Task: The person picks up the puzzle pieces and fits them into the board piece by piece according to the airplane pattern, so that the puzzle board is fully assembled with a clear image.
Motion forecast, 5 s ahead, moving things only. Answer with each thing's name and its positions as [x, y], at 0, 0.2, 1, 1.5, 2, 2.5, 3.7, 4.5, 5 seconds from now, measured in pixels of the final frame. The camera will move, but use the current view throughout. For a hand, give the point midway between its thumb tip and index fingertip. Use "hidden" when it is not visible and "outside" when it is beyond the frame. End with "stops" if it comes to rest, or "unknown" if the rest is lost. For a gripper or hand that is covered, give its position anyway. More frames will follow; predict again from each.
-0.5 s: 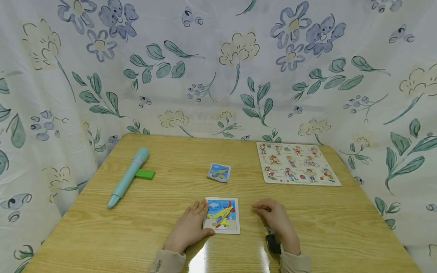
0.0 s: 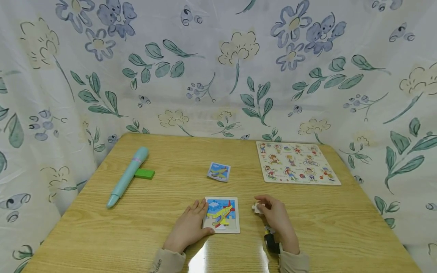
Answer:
blue and yellow puzzle piece: [257, 209] [258, 209] [260, 206] [262, 200] [253, 204] [233, 218] [231, 223] stops
right hand: [252, 203] [253, 202] [247, 204] [254, 199] [247, 203] [228, 216] [228, 222] [237, 213] [266, 224]

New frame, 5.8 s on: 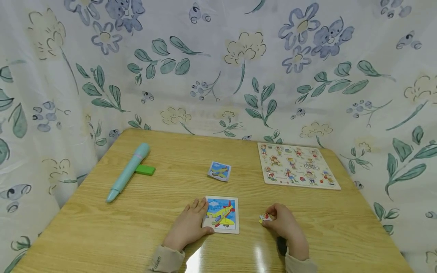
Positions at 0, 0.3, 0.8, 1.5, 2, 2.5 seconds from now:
red, yellow and white puzzle piece: [266, 218] [260, 218] [259, 210] [242, 212] [216, 219] hidden
right hand: [260, 219] [258, 216] [252, 210] [236, 208] [213, 216] unknown

